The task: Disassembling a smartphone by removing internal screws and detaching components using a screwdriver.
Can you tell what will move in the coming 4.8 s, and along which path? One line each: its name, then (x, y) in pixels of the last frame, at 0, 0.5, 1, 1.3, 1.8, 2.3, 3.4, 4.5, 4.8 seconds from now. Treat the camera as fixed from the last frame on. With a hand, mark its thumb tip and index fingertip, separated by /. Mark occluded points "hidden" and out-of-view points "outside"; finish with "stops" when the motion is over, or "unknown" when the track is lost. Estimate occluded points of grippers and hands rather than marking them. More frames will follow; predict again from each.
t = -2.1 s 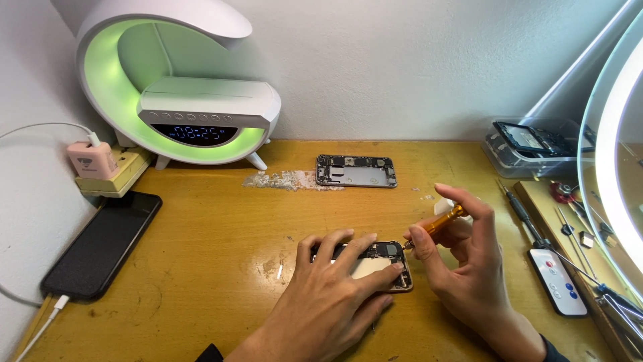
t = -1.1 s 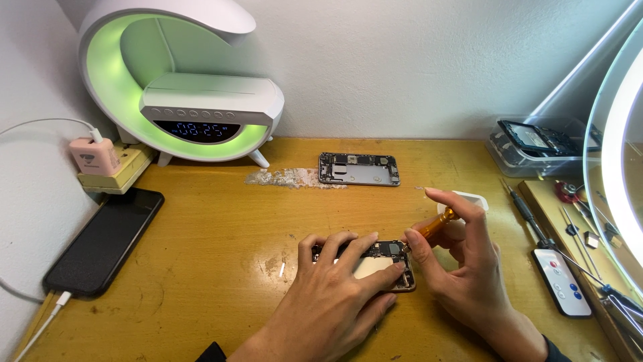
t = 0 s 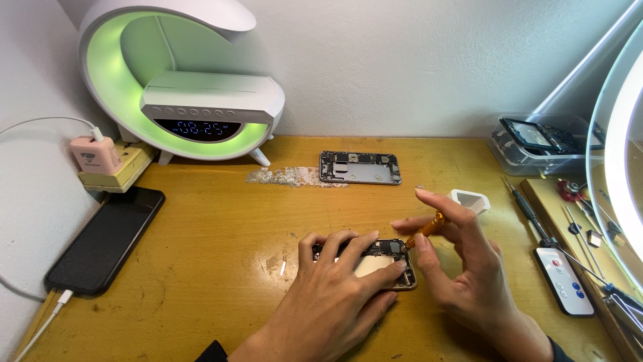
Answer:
orange precision screwdriver: (425, 231) (424, 233) (426, 234) (425, 232) (420, 227) (434, 211) (428, 204) (422, 223) (424, 222)
left hand: (393, 296)/(400, 269) (391, 293)/(399, 269) (392, 286)/(399, 268) (391, 286)/(401, 267) (389, 288)/(400, 270) (386, 288)/(401, 267) (386, 279)/(378, 255) (375, 254)/(365, 253) (375, 255)/(367, 253)
right hand: (418, 241)/(421, 195) (404, 243)/(417, 202) (399, 245)/(418, 204) (399, 243)/(418, 200) (413, 235)/(417, 187) (409, 222)/(446, 173) (407, 208)/(437, 169) (399, 227)/(433, 185) (401, 227)/(437, 183)

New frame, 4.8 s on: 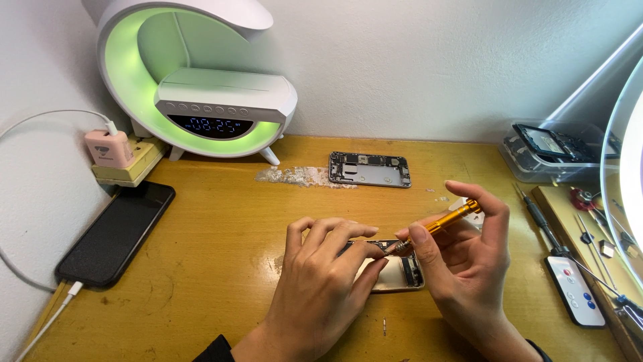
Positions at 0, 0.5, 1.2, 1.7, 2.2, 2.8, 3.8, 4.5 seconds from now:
orange precision screwdriver: (436, 226) (434, 226) (450, 254) (446, 251) (446, 252) (445, 254) (443, 265) (443, 266)
left hand: (385, 258)/(377, 256) (387, 259)/(378, 256) (405, 307)/(403, 278) (401, 305)/(408, 274) (399, 299)/(403, 277) (393, 289)/(400, 276) (391, 290)/(400, 266) (391, 291)/(400, 269)
right hand: (412, 230)/(450, 187) (410, 231)/(448, 189) (427, 264)/(455, 212) (423, 262)/(444, 212) (423, 261)/(445, 212) (422, 264)/(445, 217) (418, 271)/(447, 230) (419, 272)/(446, 231)

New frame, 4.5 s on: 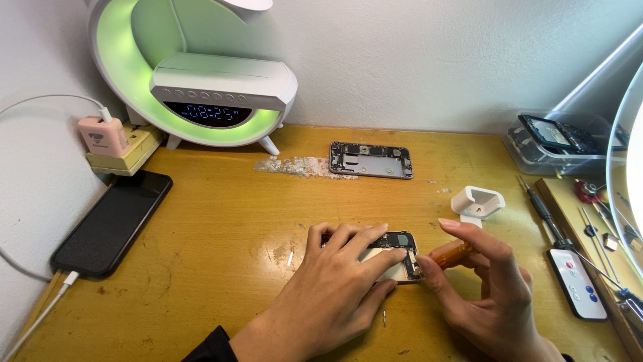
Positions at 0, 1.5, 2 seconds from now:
orange precision screwdriver: (446, 258) (442, 264) (434, 198)
left hand: (392, 283)/(402, 261) (391, 284)/(398, 243) (385, 285)/(385, 211)
right hand: (421, 264)/(450, 223) (416, 272)/(445, 232) (411, 204)/(450, 161)

